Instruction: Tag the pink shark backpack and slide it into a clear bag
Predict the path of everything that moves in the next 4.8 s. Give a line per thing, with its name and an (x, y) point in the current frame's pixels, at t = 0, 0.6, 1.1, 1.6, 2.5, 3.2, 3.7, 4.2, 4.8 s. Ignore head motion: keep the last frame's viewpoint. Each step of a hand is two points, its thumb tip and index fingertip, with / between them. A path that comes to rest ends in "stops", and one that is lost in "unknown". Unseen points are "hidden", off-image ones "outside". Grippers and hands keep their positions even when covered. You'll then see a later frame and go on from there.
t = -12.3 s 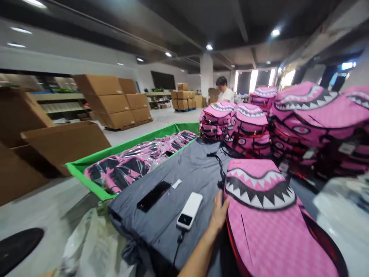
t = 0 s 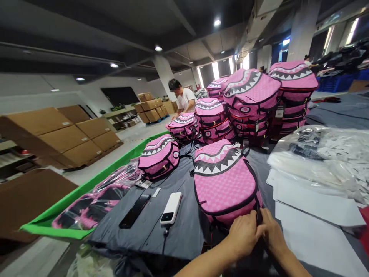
white tissue paper sheet: (317, 242) (317, 242) (317, 242) (317, 242) (312, 236) (284, 242) (253, 249) (221, 243) (226, 248)
left hand: (261, 225)/(255, 219) (267, 233)/(259, 214) (236, 228)/(235, 227) (227, 233)/(225, 236) (236, 240)/(242, 232) (278, 228)/(268, 222) (252, 255)/(254, 251) (213, 228)/(212, 228) (230, 235)/(230, 233)

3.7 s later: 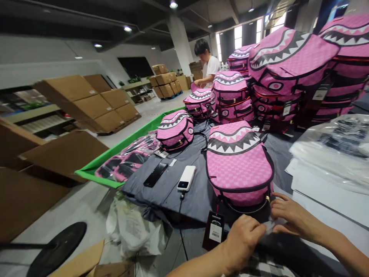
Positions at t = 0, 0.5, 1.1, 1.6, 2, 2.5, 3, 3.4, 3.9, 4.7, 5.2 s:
pink shark backpack: (239, 165) (239, 165) (239, 165) (239, 165) (239, 165) (239, 165) (238, 164) (240, 165) (244, 153) (237, 151) (236, 156)
white tissue paper sheet: (270, 231) (238, 219) (243, 224) (255, 226) (250, 212) (246, 209) (244, 210) (246, 213) (249, 159) (236, 167) (234, 188)
left hand: (264, 234)/(266, 231) (227, 203)/(226, 203) (246, 213)/(245, 211) (246, 216)/(250, 212) (247, 215)/(252, 208) (245, 218)/(250, 212) (235, 210)/(233, 206) (240, 219)/(236, 211) (237, 178)/(225, 157) (216, 160)/(221, 162) (218, 179)/(222, 184)
right hand: (271, 228)/(273, 223) (256, 215)/(255, 210) (255, 213)/(253, 209) (275, 223)/(279, 226) (267, 188)/(272, 191) (264, 209)/(262, 205) (265, 208)/(265, 207) (262, 206)/(263, 208) (265, 150)/(273, 147) (260, 168)/(263, 166) (256, 182)/(252, 185)

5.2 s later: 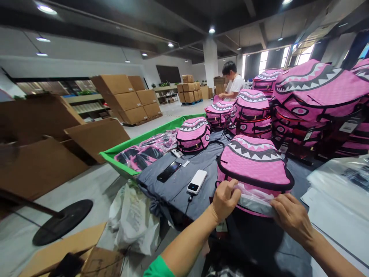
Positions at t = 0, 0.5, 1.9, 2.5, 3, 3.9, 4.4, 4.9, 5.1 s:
pink shark backpack: (254, 171) (253, 175) (253, 175) (253, 174) (253, 174) (248, 173) (248, 175) (247, 175) (250, 172)
white tissue paper sheet: (254, 200) (257, 214) (257, 221) (269, 220) (267, 217) (275, 219) (283, 218) stops
left hand: (234, 189)/(236, 195) (245, 210)/(245, 204) (243, 225)/(244, 225) (269, 225)/(259, 229) (268, 229)/(259, 223) unknown
right hand: (272, 201)/(268, 203) (274, 214)/(269, 209) (280, 220)/(273, 223) (279, 210)/(278, 217) (276, 217)/(273, 211) (261, 224)/(267, 221) outside outside outside

